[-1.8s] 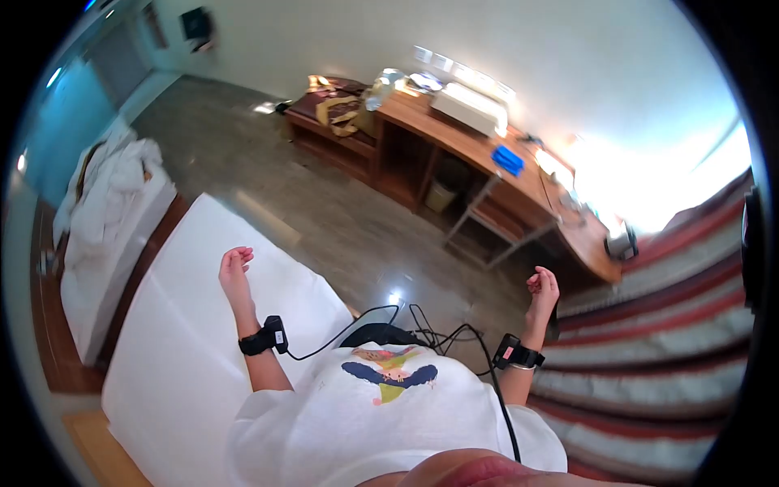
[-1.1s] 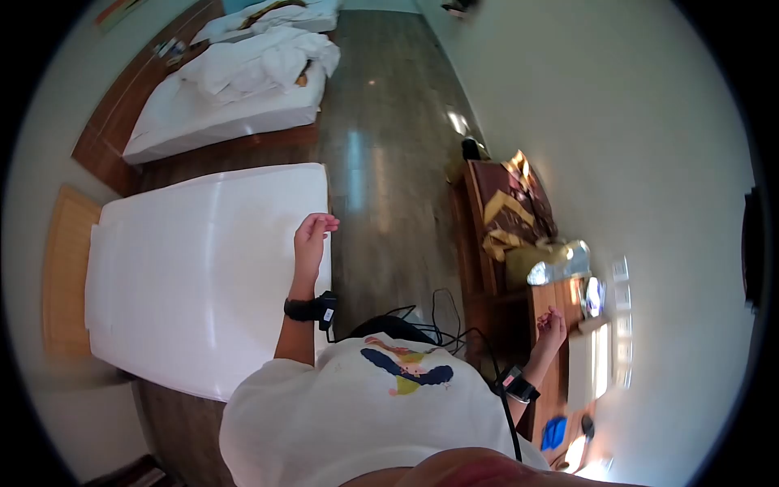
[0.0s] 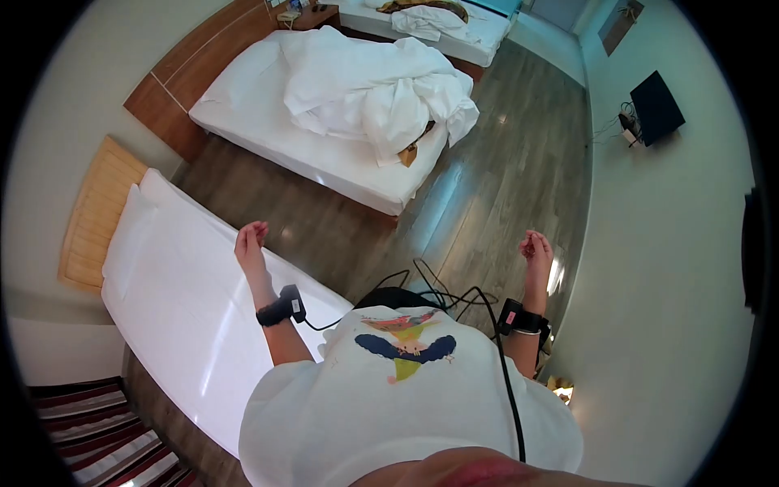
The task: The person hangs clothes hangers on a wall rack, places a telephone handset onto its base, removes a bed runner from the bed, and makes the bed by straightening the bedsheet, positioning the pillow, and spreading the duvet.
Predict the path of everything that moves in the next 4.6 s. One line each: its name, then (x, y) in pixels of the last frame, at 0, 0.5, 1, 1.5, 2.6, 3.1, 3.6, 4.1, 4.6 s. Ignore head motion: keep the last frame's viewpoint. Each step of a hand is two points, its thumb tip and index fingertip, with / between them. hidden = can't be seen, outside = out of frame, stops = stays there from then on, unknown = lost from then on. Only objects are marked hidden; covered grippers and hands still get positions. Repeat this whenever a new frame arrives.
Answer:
white duvet: (371, 91) (371, 91) (371, 91) (363, 85) (350, 101) (300, 157) (156, 217) (232, 302) (232, 302)
left hand: (252, 221)/(261, 218) (280, 125)/(286, 128) (273, 119)/(275, 122) (300, 78)/(295, 70) (296, 147)/(292, 147) (230, 179)/(225, 184) unknown
right hand: (537, 234)/(529, 232) (494, 122)/(489, 123) (409, 85)/(406, 90) (375, 90)/(378, 95) (384, 119)/(388, 120) (344, 108)/(353, 104) (150, 173)/(148, 182) (241, 205)/(243, 213) (260, 170)/(260, 174)

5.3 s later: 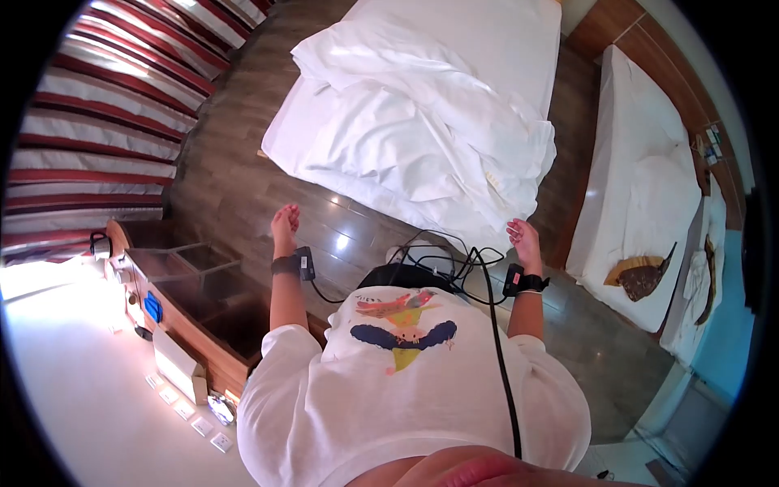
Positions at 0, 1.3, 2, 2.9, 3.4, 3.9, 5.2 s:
white duvet: (420, 134) (420, 134) (420, 134) (420, 134) (420, 134) (420, 134) (443, 100)
left hand: (288, 207)/(289, 203) (158, 191)/(167, 195) (120, 156)/(126, 158) (206, 4)/(209, 6) outside outside outside
right hand: (521, 219)/(514, 217) (339, 102)/(336, 104) (239, 54)/(240, 56) (285, 25)/(289, 27) (325, 46)/(330, 50) (340, 53)/(340, 55) outside

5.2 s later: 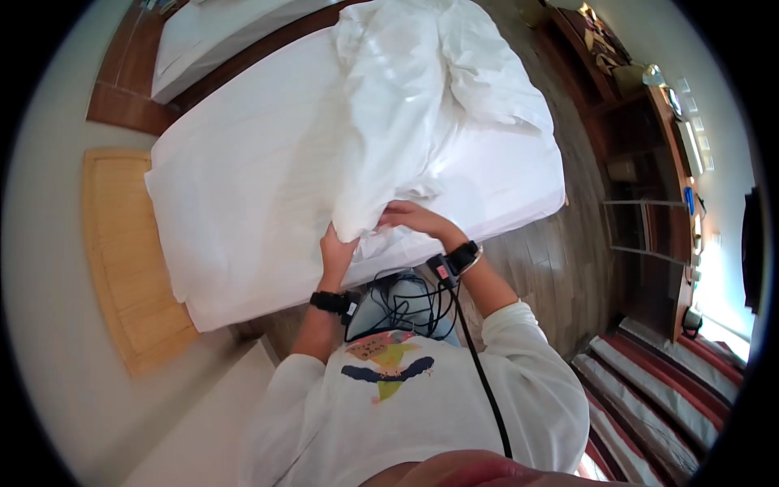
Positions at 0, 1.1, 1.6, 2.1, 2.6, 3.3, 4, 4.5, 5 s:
white duvet: (414, 97) (204, 221) (425, 138) stops
left hand: (358, 227)/(344, 214) (79, 375)/(77, 369) (161, 348)/(163, 344) (157, 305)/(160, 298) (297, 268)/(307, 264) (500, 150)/(504, 149) (511, 137)/(511, 134) (548, 308)/(549, 301) (597, 361)/(594, 357)
right hand: (396, 218)/(386, 206) (178, 248)/(190, 250) (211, 245)/(210, 245) (393, 293)/(390, 287) (545, 377)/(542, 368) (618, 370)/(615, 365) (645, 202)/(641, 200) (631, 142)/(627, 143) (633, 178)/(629, 181)

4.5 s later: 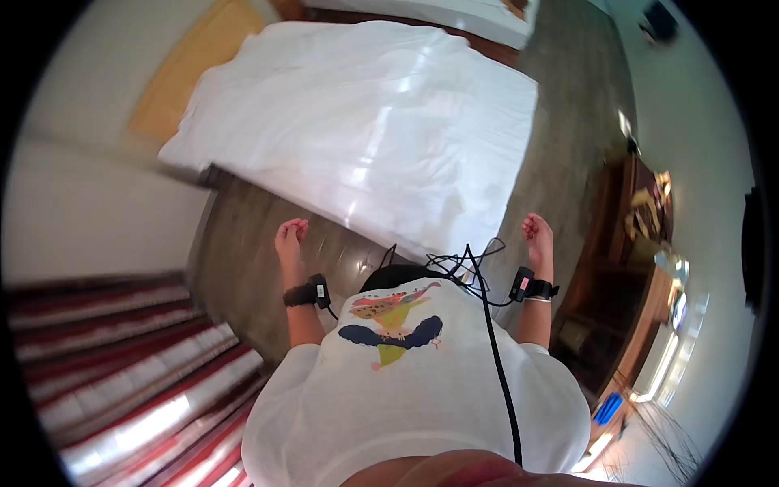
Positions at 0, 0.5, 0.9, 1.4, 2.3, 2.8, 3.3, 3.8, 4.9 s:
white duvet: (365, 128) (365, 128) (365, 128) (365, 128) (365, 128) (393, 115) (389, 106) (442, 130) (481, 76)
left hand: (290, 221)/(295, 217) (317, 372)/(318, 366) (329, 367)/(332, 359) (442, 252)/(447, 246) (414, 211)/(406, 222) (431, 204)/(418, 223) (438, 200)/(433, 207) (453, 289)/(448, 302) (499, 103)/(497, 104)
right hand: (536, 216)/(530, 214) (508, 249)/(502, 249) (546, 247)/(541, 243) (630, 227)/(626, 224) (511, 105)/(509, 109) (471, 108)/(479, 117) (474, 95)/(474, 98) (542, 122)/(541, 125) (623, 113)/(618, 111)

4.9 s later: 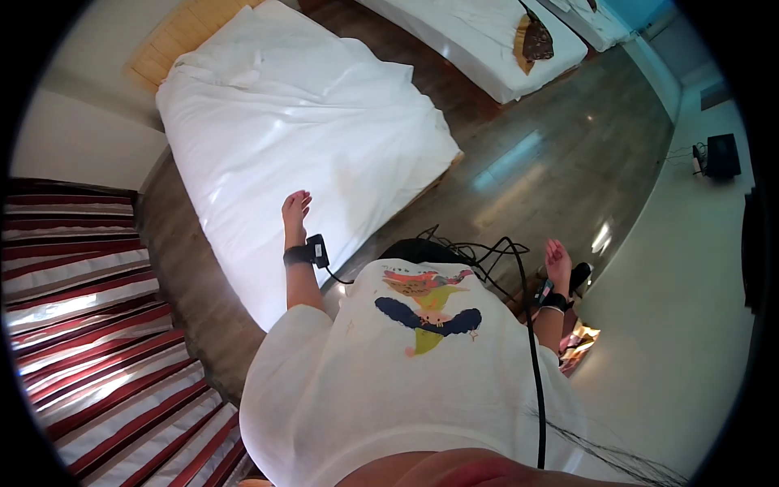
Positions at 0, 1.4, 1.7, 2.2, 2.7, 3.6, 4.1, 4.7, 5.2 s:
white duvet: (298, 146) (320, 116) (325, 115) (327, 119) (376, 114) (281, 158) stops
left hand: (303, 187)/(307, 185) (394, 176)/(403, 179) (399, 161)/(412, 163) (414, 142)/(416, 150) (472, 164)/(465, 170) (425, 82)/(422, 81) (352, 54)/(351, 53) (306, 9)/(305, 12) (308, 23)/(308, 25)
right hand: (559, 243)/(554, 237) (437, 120)/(438, 117) (419, 108)/(420, 105) (430, 96)/(433, 99) (481, 110)/(481, 119) outside outside outside outside

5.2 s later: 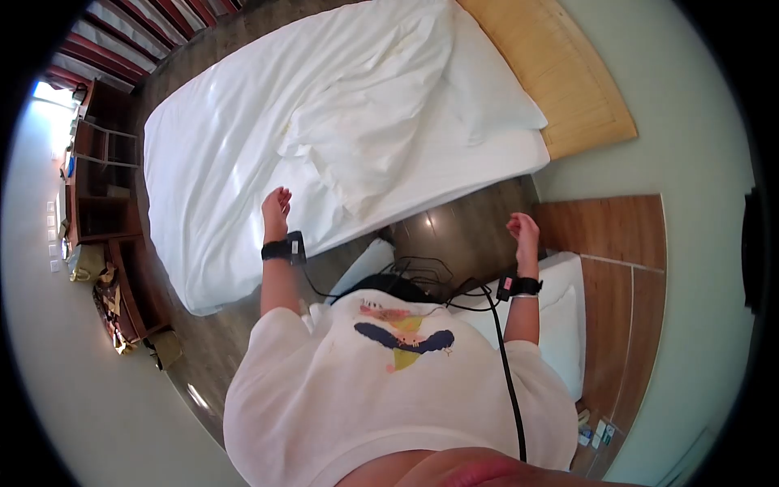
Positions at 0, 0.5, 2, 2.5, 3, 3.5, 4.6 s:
white duvet: (298, 146) (319, 142) (422, 166) (420, 151) (403, 122) (399, 118) (327, 185)
left hand: (277, 192)/(282, 192) (323, 160)/(310, 179) (541, 256)/(532, 245) (467, 234)/(469, 233) (492, 221)/(494, 221) (511, 194)/(505, 196) (400, 329)/(399, 327)
right hand: (520, 211)/(512, 210) (442, 148)/(438, 154) (554, 215)/(549, 216) (547, 197)/(541, 198) (510, 166)/(515, 160) (509, 165)/(510, 159) (433, 222)/(426, 218)

